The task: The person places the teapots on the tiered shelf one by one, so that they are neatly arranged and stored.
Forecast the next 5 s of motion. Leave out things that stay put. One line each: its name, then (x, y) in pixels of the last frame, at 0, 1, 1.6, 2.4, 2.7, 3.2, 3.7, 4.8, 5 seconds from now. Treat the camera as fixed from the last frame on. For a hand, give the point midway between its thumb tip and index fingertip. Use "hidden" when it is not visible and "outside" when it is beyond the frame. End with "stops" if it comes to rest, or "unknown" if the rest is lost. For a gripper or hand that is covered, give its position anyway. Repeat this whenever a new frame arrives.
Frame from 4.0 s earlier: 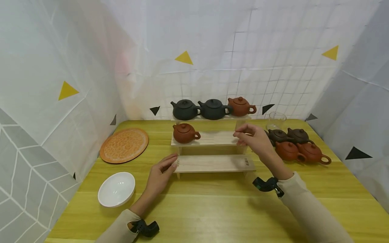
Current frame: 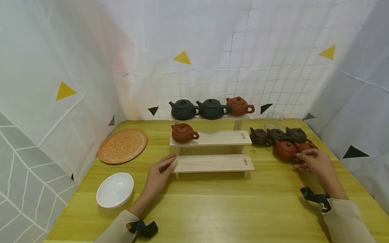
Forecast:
red clay teapot: (284, 151) (284, 150) (283, 151) (282, 148) (281, 145) (280, 143) (278, 140) (272, 133) (269, 132)
right hand: (302, 154) (300, 155) (299, 155) (298, 152) (298, 150) (297, 147) (295, 144) (290, 136) (288, 134)

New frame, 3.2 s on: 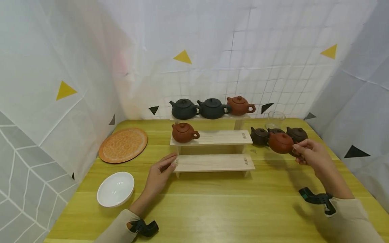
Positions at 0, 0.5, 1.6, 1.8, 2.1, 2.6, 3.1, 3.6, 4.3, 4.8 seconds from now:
red clay teapot: (281, 142) (279, 140) (273, 133) (270, 132) (264, 131) (256, 130) (248, 129) (239, 129) (228, 130) (222, 132)
right hand: (298, 147) (296, 144) (291, 135) (288, 133) (283, 132) (276, 130) (267, 128) (258, 128) (246, 129) (240, 130)

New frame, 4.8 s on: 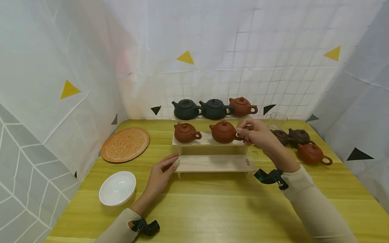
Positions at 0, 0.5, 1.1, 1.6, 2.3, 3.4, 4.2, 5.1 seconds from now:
red clay teapot: (224, 132) (218, 133) (215, 133) stops
right hand: (242, 131) (236, 132) (232, 133) (231, 132) (230, 132) (248, 132) (275, 138) (302, 143)

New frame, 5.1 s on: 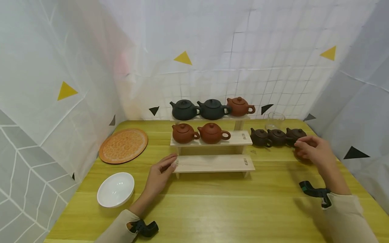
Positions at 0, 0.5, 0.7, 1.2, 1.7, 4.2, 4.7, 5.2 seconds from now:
red clay teapot: (302, 153) (302, 153) (302, 153) (302, 153) (302, 153) hidden (302, 144) (296, 140)
right hand: (300, 142) (312, 143) (317, 145) (322, 148) (323, 149) unknown

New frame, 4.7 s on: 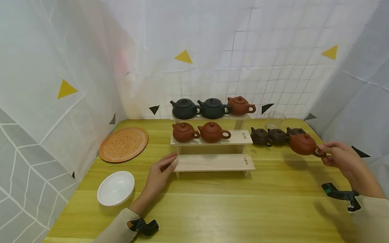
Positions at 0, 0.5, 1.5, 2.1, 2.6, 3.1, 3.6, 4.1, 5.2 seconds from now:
red clay teapot: (303, 144) (297, 139) (280, 134) (268, 132) (257, 131) (247, 130) (241, 130) stops
right hand: (322, 147) (316, 142) (300, 135) (288, 132) (276, 130) (267, 129) (260, 130) (257, 130) (284, 127)

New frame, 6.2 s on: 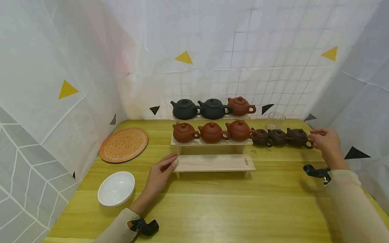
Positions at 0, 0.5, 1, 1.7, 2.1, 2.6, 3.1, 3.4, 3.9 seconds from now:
dark brown clay teapot: (297, 138) (297, 138) (297, 138) (297, 138) (297, 138) (300, 136) (302, 135) (302, 130) (300, 124)
right hand: (312, 133) (313, 139) (311, 141) (312, 142) (310, 144) unknown

